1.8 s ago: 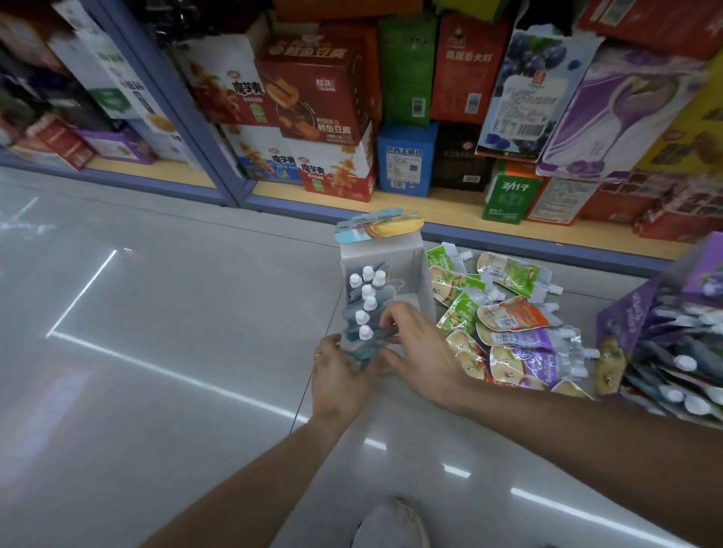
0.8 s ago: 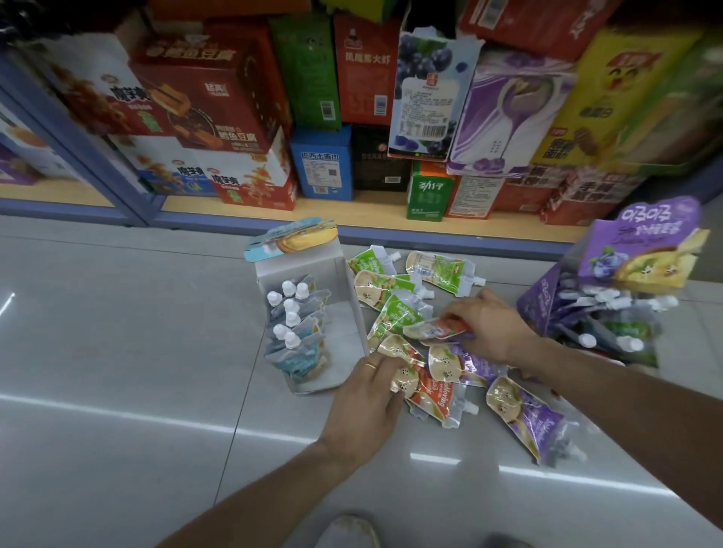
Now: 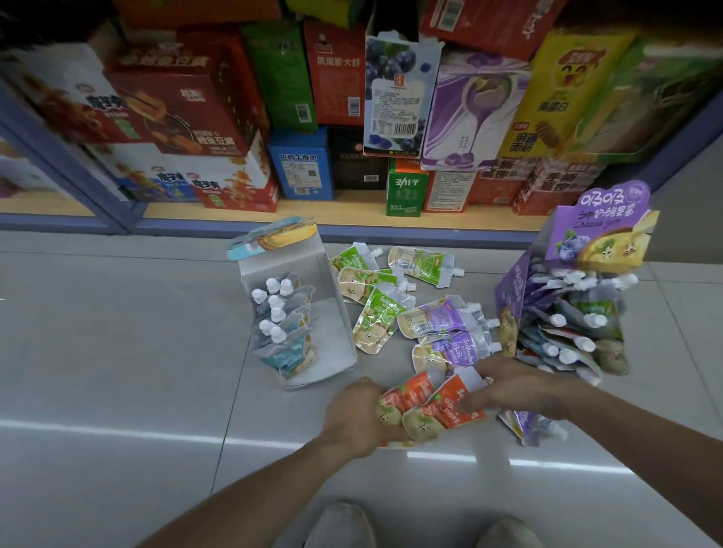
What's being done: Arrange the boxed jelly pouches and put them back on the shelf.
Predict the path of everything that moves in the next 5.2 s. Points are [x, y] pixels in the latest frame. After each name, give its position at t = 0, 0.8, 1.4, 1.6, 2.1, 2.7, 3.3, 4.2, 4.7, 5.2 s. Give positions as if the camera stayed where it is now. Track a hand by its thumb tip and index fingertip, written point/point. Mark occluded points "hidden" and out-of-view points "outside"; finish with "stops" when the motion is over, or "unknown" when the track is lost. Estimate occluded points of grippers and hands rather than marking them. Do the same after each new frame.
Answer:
orange jelly pouch: [445, 407] [435, 422] [450, 433] stops
pair of orange jelly pouches: [406, 399] [406, 405] [416, 416] stops
bunch of green jelly pouches: [377, 311] [377, 311] [377, 311] [385, 287] [402, 297] [363, 319] [310, 303] [317, 304] [316, 301] [329, 302]
left hand: [418, 435]/[393, 410] [418, 421]/[410, 388] [418, 348]/[414, 328] [387, 329]/[399, 304] [399, 309]/[383, 278] [374, 325]/[341, 294] [289, 341]/[277, 275] [307, 320]/[297, 273] [310, 320]/[287, 267] [331, 299]/[324, 267]
right hand: [456, 407]/[457, 392] [439, 423]/[447, 387] [447, 318]/[456, 295] [434, 310]/[452, 307] [408, 308]/[415, 283] [361, 305]/[361, 272] [324, 305]/[312, 277] [333, 297]/[315, 280] [319, 313]/[325, 277] [331, 316]/[346, 280]

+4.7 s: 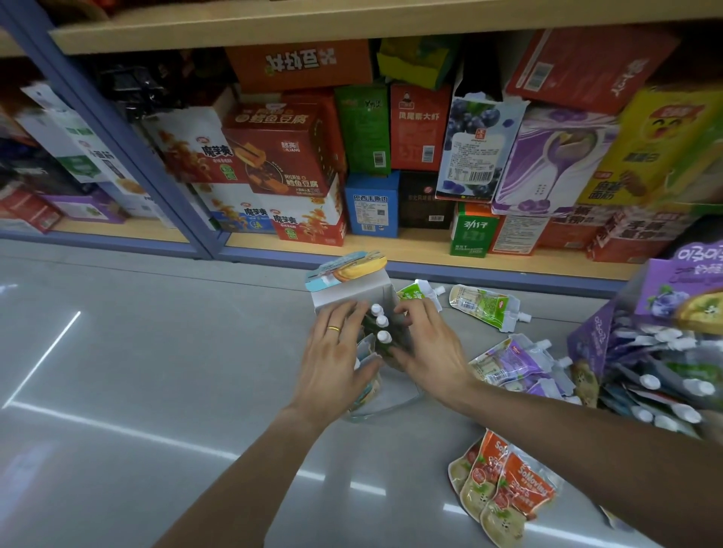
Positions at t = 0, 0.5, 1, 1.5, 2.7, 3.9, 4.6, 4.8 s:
bunch of green jelly pouches: [385, 337] [401, 340] hidden hidden [386, 323] stops
green jelly pouch: [416, 294] [416, 294] [430, 290] [448, 281] [388, 363] [398, 352] stops
green jelly pouch: [485, 306] [485, 306] [475, 303] [517, 287] [392, 379] [409, 367] stops
purple jelly pouch: [600, 475] [600, 475] [600, 475] [600, 475] hidden hidden [593, 457] [604, 451]
purple jelly pouch: [547, 390] [547, 390] [547, 390] [547, 390] [547, 390] [541, 405] [529, 401] [537, 411]
left hand: [379, 356]/[361, 303] [406, 339]/[402, 307] [423, 306]/[419, 285] [451, 286]/[440, 273] [378, 387]/[327, 338] [513, 404]/[521, 365] [502, 448]/[512, 400] [499, 455]/[519, 416]
right hand: [387, 349]/[396, 315] [403, 355]/[418, 320] [490, 327]/[492, 289] [526, 288]/[536, 296] [400, 376]/[396, 335] [553, 442]/[557, 413] [596, 500]/[599, 470] [597, 472]/[587, 456]

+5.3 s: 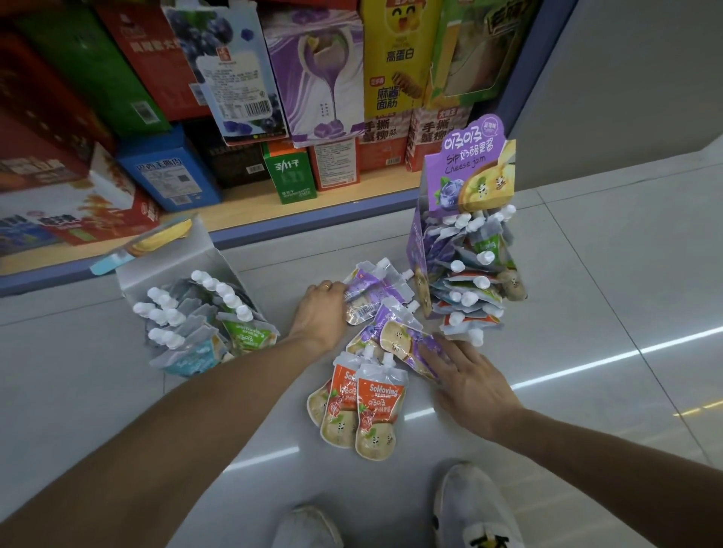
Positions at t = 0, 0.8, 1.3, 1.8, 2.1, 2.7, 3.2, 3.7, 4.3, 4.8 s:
purple jelly pouch: [411, 345] [437, 356] stops
purple jelly pouch: [375, 330] [390, 329] [370, 304] [350, 313] stops
purple jelly pouch: [364, 287] [340, 283] [327, 282] stops
teal jelly pouch: hidden hidden hidden [456, 297] [460, 278] [438, 273] [410, 337] [272, 368] [195, 364] [187, 367]
green jelly pouch: hidden hidden hidden [485, 293] [492, 278] [543, 340] [516, 391] [345, 329] [242, 336] [243, 340]
left hand: [342, 299]/[341, 288] [375, 322]/[378, 297] [362, 297]/[366, 276] [452, 305]/[449, 279] [451, 308]/[467, 261] [431, 247]/[436, 244] [404, 299]/[402, 296] [259, 351]/[258, 348] [175, 368]/[170, 368] [283, 337]/[265, 319]
right hand: [435, 395]/[425, 348] [468, 401]/[437, 362] [469, 403]/[433, 368] [499, 318]/[506, 305] [525, 267]/[520, 260] [582, 308]/[577, 308] [536, 356]/[532, 359] [365, 292]/[362, 280] [274, 339]/[234, 329] [330, 354]/[319, 337]

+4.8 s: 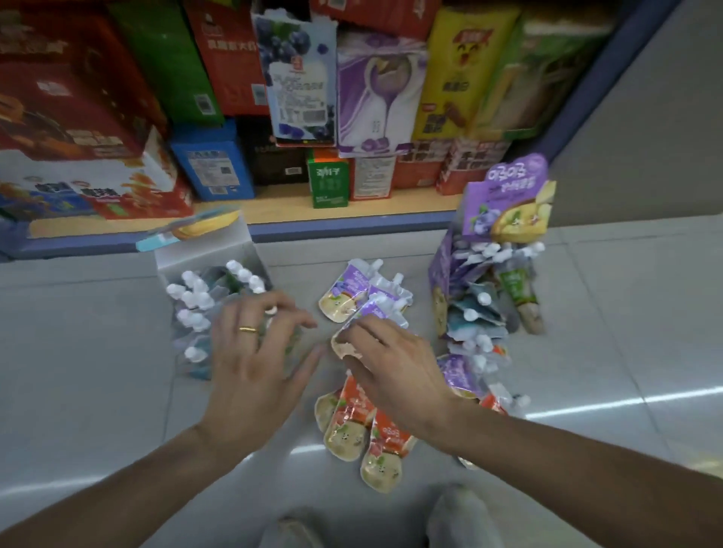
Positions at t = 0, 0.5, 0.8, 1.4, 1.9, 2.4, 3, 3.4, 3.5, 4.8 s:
bunch of teal jelly pouches: [474, 314] [484, 308] [473, 306] [420, 295] [320, 357] [288, 394] [228, 342] [229, 345] [229, 346] [223, 343]
left hand: [316, 337]/[302, 317] [470, 341]/[478, 316] [461, 327]/[473, 320] [397, 262]/[402, 259] [228, 352]/[231, 346] [242, 393]/[235, 372] [208, 371]/[189, 339] [193, 364]/[195, 349] [184, 366]/[192, 345] [181, 357]/[148, 324]
right hand: [354, 360]/[346, 343] [519, 322]/[521, 292] [494, 316]/[489, 298] [457, 243]/[454, 239] [332, 302]/[321, 314] [269, 427]/[279, 361] [212, 362]/[216, 318] [228, 364]/[240, 319] [234, 364]/[246, 329] [229, 361]/[242, 348]

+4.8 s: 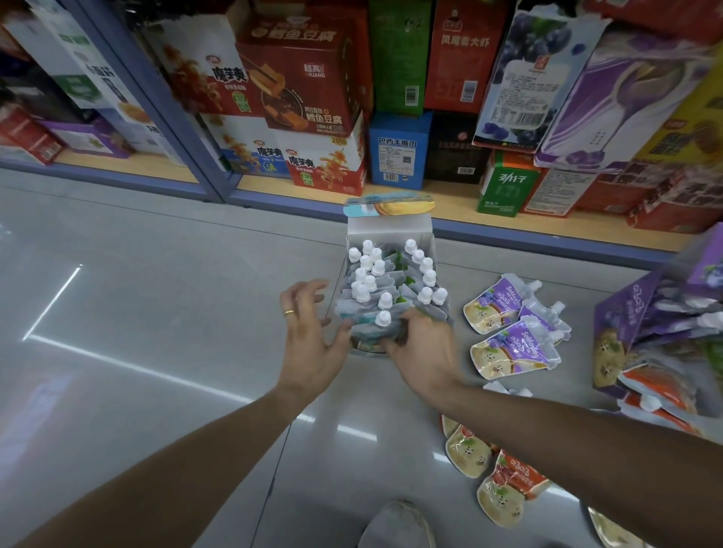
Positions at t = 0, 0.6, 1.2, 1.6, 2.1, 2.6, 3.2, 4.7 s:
green jelly pouch: outside outside outside outside outside outside [503, 333] [409, 334]
left hand: [345, 321]/[330, 285] [365, 346]/[347, 304] [375, 370]/[376, 385] [641, 393]/[641, 340] [686, 354]/[661, 331] [593, 388]/[598, 383] [459, 355]/[473, 353] [660, 365]/[657, 342]
right hand: [381, 338]/[393, 329] [367, 342]/[382, 330] [441, 360]/[449, 351] [710, 395]/outside outside [712, 536]/[696, 514] [510, 351]/[514, 342] outside

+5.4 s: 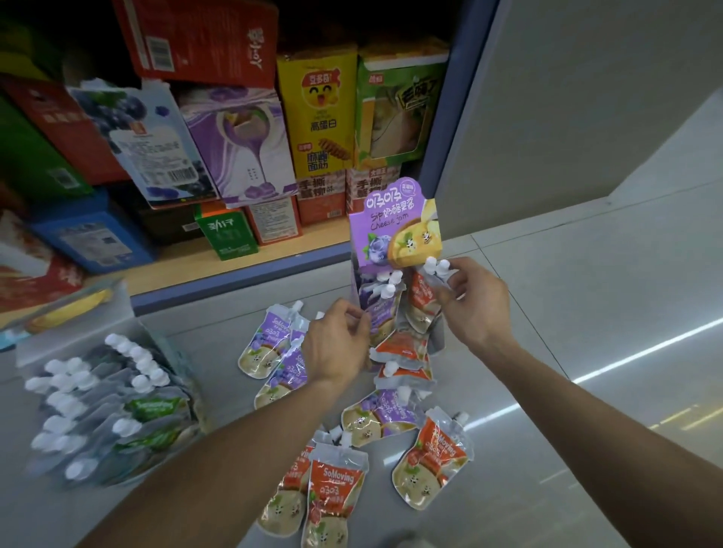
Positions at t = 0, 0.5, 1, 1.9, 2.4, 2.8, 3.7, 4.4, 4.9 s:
purple jelly pouch: [382, 414] [382, 414] [382, 414] [382, 414] [382, 414] [382, 414] [382, 414] [398, 407] [373, 347]
orange jelly pouch: [430, 459] [430, 459] [430, 459] [430, 459] [430, 459] [430, 459] [430, 459] [427, 468] [450, 336]
pair of orange jelly pouches: [402, 356] [402, 356] [402, 356] [402, 356] [401, 352] [431, 312] stops
bunch of orange jelly pouches: [425, 294] [423, 296] [422, 275] [423, 282] stops
left hand: [366, 310]/[360, 316] [369, 306]/[362, 299] [386, 322]/[388, 302] [377, 294]/[368, 283] [366, 321]/[377, 307] [379, 334]/[376, 294] [402, 351]/[413, 303] [400, 412]/[401, 365] [384, 344]/[378, 330]
right hand: [434, 281]/[442, 269] [434, 281]/[438, 265] [418, 311]/[417, 264] [394, 284]/[401, 263] [423, 412]/[401, 357] [459, 306]/[456, 317] [444, 319]/[472, 309] [426, 452]/[443, 400] [462, 348]/[484, 347]

